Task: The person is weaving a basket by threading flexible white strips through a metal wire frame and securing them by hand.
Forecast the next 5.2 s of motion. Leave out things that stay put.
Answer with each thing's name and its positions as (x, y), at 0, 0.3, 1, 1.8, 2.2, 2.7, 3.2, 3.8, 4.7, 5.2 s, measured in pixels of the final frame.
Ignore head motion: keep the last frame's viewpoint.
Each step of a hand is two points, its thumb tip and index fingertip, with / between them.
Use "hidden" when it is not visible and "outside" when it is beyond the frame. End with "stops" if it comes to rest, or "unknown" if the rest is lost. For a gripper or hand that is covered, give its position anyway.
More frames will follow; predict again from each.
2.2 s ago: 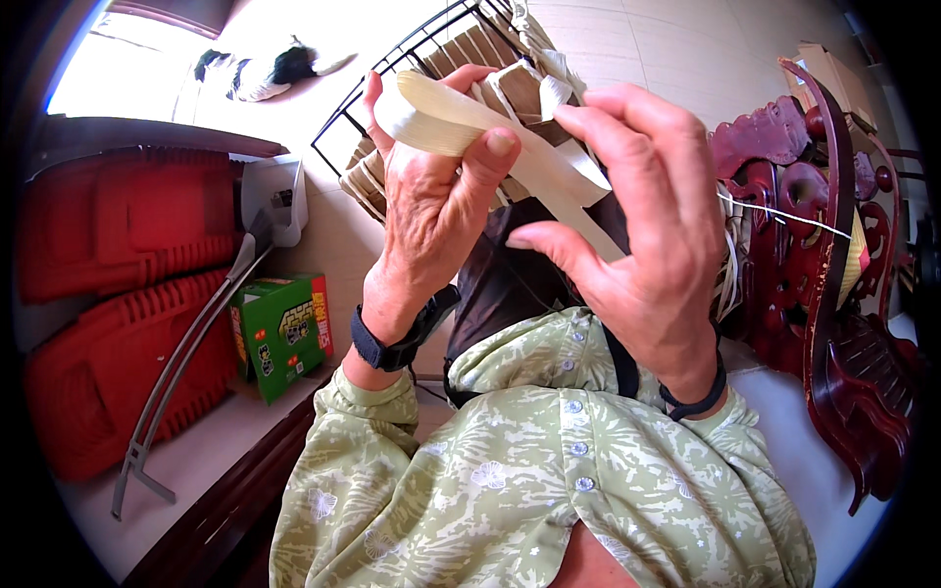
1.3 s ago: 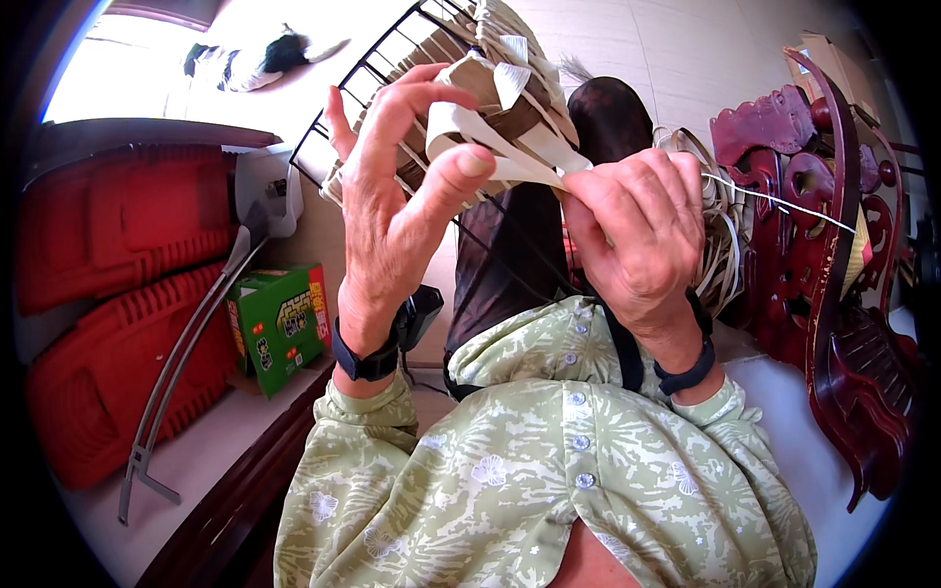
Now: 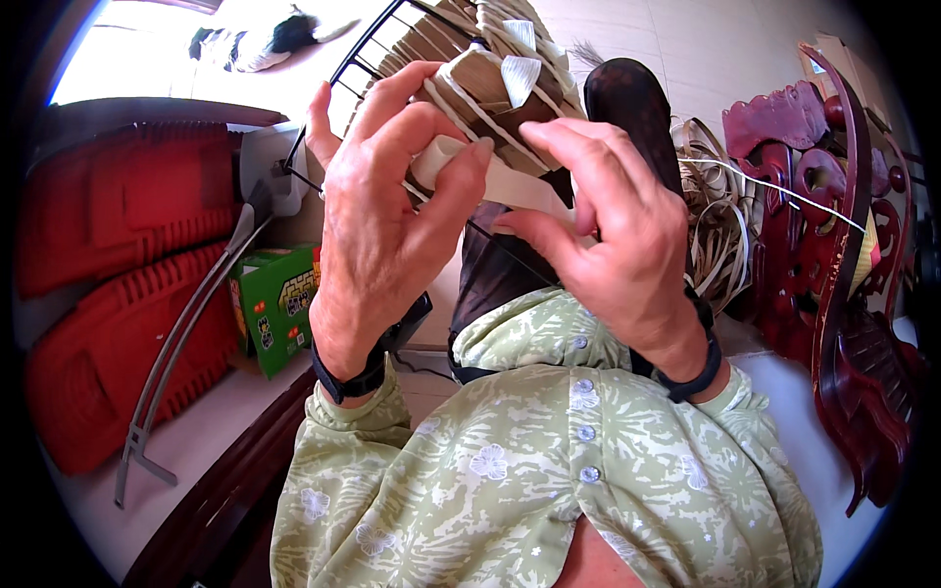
wire-frame woven basket: (456, 88) (456, 88) (539, 66) (584, 54) (556, 63) (549, 29) stops
short wide white strip: (448, 162) (453, 166) (577, 210) (767, 116) (741, 114) (700, 81) (581, 104) (593, 47) (586, 48) (588, 54)
long white strip: hidden hidden hidden (721, 206) (704, 194) hidden hidden (669, 113) (649, 128) (638, 127)
left hand: (476, 158)/(455, 148) (484, 145)/(458, 137) (572, 9)/(581, 0) (630, 42)/(636, 39) (588, 18)/(599, 19) (611, 70)/(594, 52) (610, 93)/(619, 126) (579, 47)/(590, 36) (560, 45)/(567, 21) (582, 58)/(584, 54)
right hand: (517, 202)/(531, 137) (508, 220)/(516, 183) (625, 203)/(625, 186) (737, 129)/(735, 124) (710, 130)/(710, 125) (694, 108)/(707, 103) (634, 135)/(651, 116) (665, 102)/(671, 96) (640, 81)/(630, 90) (642, 67)/(646, 47)

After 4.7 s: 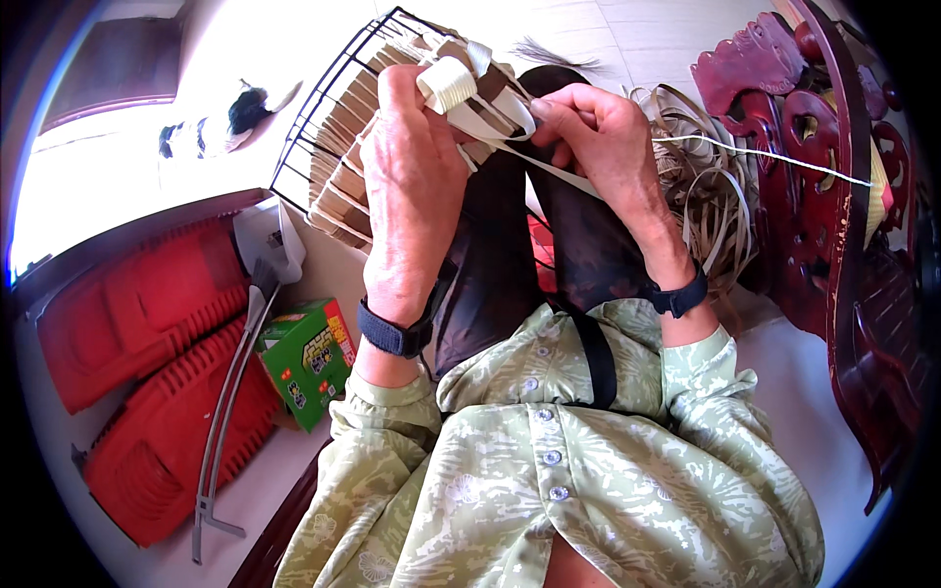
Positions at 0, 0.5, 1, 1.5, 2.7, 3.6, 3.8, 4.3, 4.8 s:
wire-frame woven basket: (394, 129) (394, 129) (394, 129) (394, 129) (394, 129) (414, 115) (413, 115) (398, 121) (391, 115)
short wide white strip: (463, 100) (455, 117) (479, 113) (472, 113) (504, 133) (498, 127) (492, 126) (469, 143) (494, 131)
long white strip: (556, 171) (543, 171) (542, 167) (546, 176) (648, 227) (653, 229) (649, 226) (618, 226) (625, 221)
left hand: (428, 114)/(425, 85) (455, 120)/(460, 111) (478, 134)/(468, 121) (461, 113)/(451, 120) (449, 112)/(446, 115) (464, 110)/(451, 116) (462, 102)/(453, 111) (446, 131)/(445, 123) (449, 116)/(447, 117)
right hand: (540, 109)/(537, 119) (515, 112)/(517, 80) (479, 114)/(481, 110) (481, 123)/(479, 123) (512, 143)/(528, 147) (512, 141)/(527, 139) (504, 132)/(521, 133) (482, 121)/(496, 121) (515, 154)/(532, 153)

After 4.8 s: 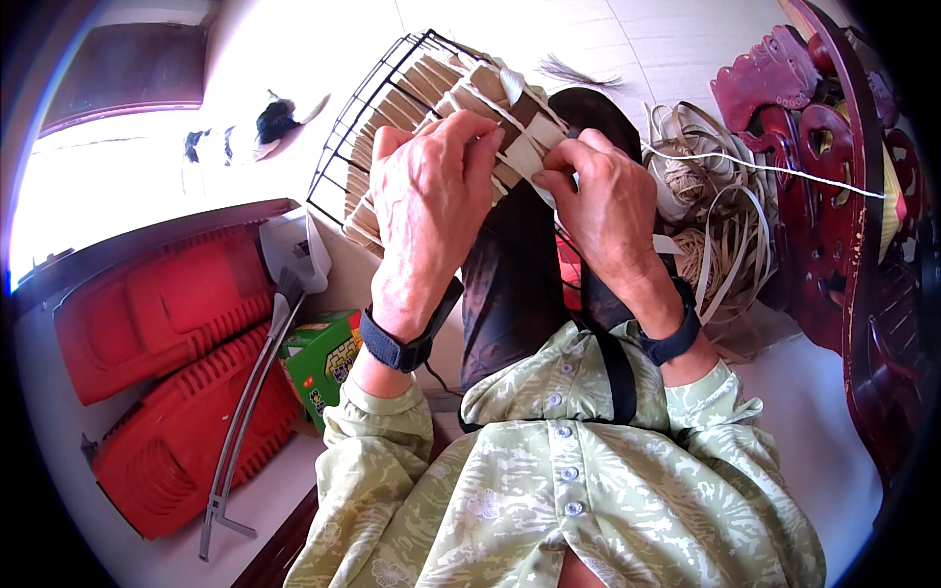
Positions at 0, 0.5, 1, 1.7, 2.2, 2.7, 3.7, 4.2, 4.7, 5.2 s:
wire-frame woven basket: (434, 135) (431, 141) (444, 158) (444, 158) (444, 158) (444, 158) (422, 128) (425, 121) (371, 97) (263, 7)
short wide white strip: (526, 151) (510, 145) (457, 100) (403, 119) (396, 122) (507, 144) hidden hidden hidden hidden
long white strip: (649, 239) (655, 234) (584, 193) (574, 186) (570, 184) (560, 193) (560, 193) (560, 193) (494, 101) outside
left hand: (485, 137)/(483, 137) (477, 113)/(465, 116) (413, 89)/(397, 92) (307, 109)/(291, 94) (293, 113)/(274, 101) (496, 46)/(494, 18) (476, 156)/(510, 129) (431, 149)/(434, 142) (322, 65)/(316, 65) outside
right hand: (546, 174)/(562, 173) (537, 142)/(546, 148) (586, 114)/(588, 118) (541, 127)/(545, 114) (539, 131)/(544, 116) (538, 143)/(537, 125) (511, 158)/(527, 141) (515, 171)/(516, 171) (553, 130)/(554, 121) (567, 160)/(571, 149)

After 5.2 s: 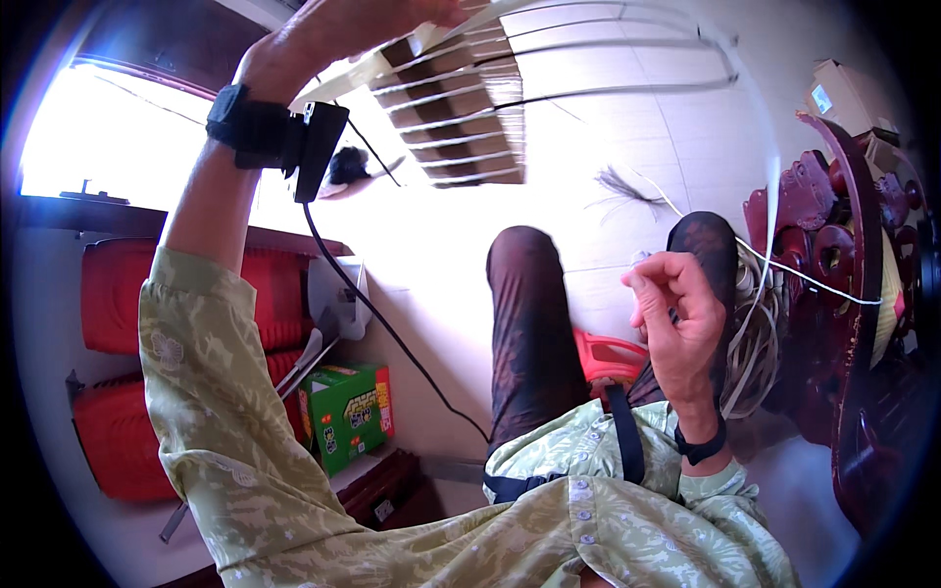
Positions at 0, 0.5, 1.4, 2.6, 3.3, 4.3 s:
wire-frame woven basket: (456, 88) (651, 238) (598, 330) (590, 353) (589, 351) (593, 359)
short wide white strip: hidden (542, 312) (596, 441) (621, 460) (592, 475) (575, 473)
left hand: (460, 13)/(449, 7) (607, 125)/(581, 132) (526, 302)/(533, 312) (534, 342)/(539, 335) (536, 338)/(539, 335) (545, 353)/(540, 340)
right hand: (637, 277)/(642, 270) (672, 344)/(684, 331) (580, 412)/(584, 394) (657, 473)/(676, 476) (593, 432)/(616, 424) (598, 430)/(614, 423)

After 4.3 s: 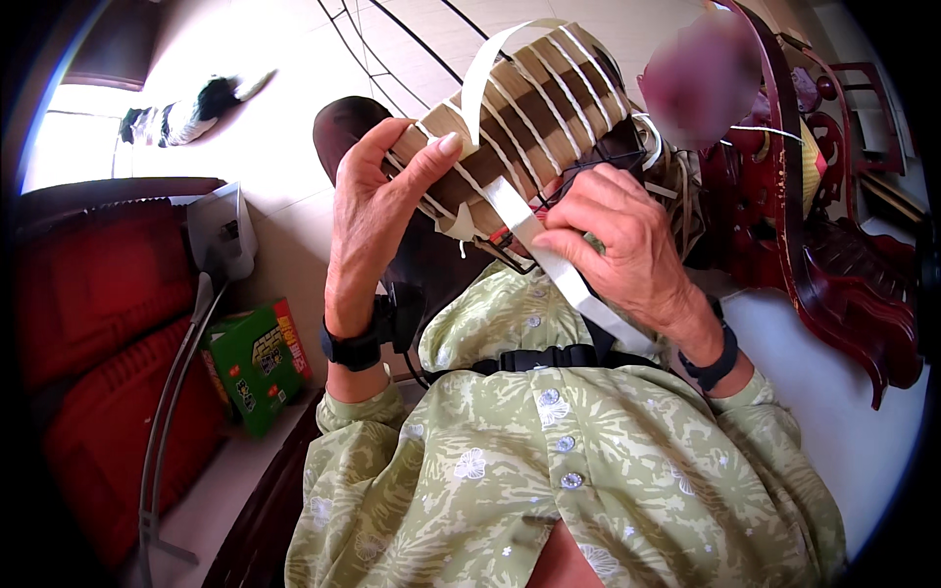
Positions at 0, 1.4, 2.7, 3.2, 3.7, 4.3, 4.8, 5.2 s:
wire-frame woven basket: (522, 140) (501, 138) (511, 128) (507, 132) (507, 135) (494, 139) (494, 139) (469, 137)
short wide white strip: (556, 268) (545, 231) (545, 231) (545, 231) (545, 231) (545, 231) (527, 217) (535, 197)
long white strip: (500, 41) (674, 185) (583, 215) (560, 213) (737, 197) (815, 173) (671, 184) hidden
left hand: (460, 136)/(448, 142) (470, 169)/(437, 148) (477, 165)/(437, 142) (479, 167)/(435, 142) (475, 177)/(428, 141) (406, 135)/(419, 105) (418, 134)/(419, 106) (381, 141)/(376, 106)
right hand: (550, 239)/(566, 227) (780, 211)/(773, 213) (562, 201)/(575, 191) (591, 229)/(597, 218) (849, 206)/(853, 216) (904, 221)/(910, 227) (513, 198)/(533, 188) (523, 160)/(542, 156)

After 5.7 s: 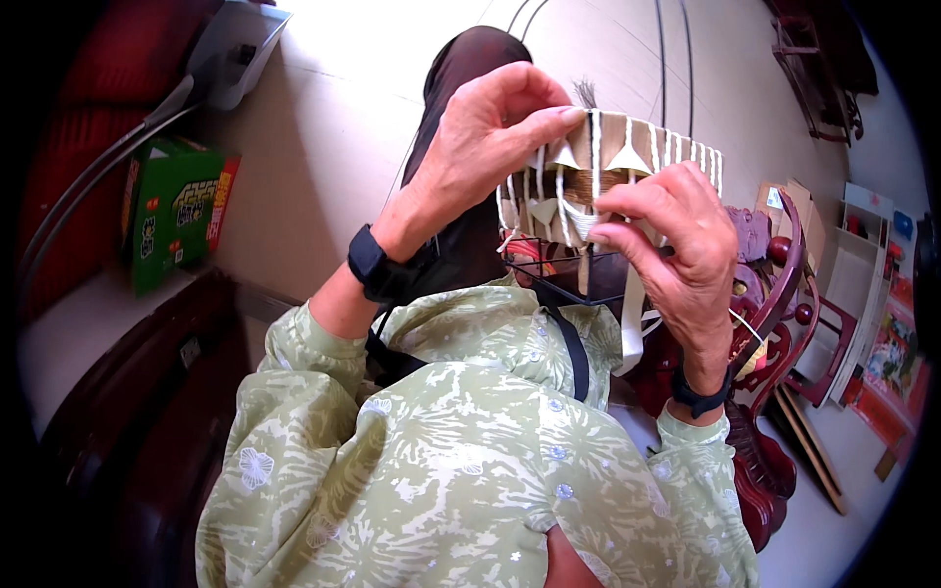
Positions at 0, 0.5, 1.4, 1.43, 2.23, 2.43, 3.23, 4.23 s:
wire-frame woven basket: (610, 188) (603, 189) (625, 195) (625, 194) (631, 199) (628, 197) (626, 194) (613, 186)
left hand: (573, 117)/(571, 113) (567, 127)/(567, 115) (573, 230)/(580, 204) (573, 230)/(579, 204) (589, 230)/(591, 204) (594, 228)/(590, 202) (593, 221)/(591, 195) (566, 203)/(583, 185)
right hand: (608, 227)/(615, 204) (610, 224)/(627, 213) (678, 166)/(686, 164) (671, 169)/(679, 166) (641, 178)/(645, 140) (636, 182)/(630, 144) (637, 173)/(641, 149) (618, 208)/(633, 199)

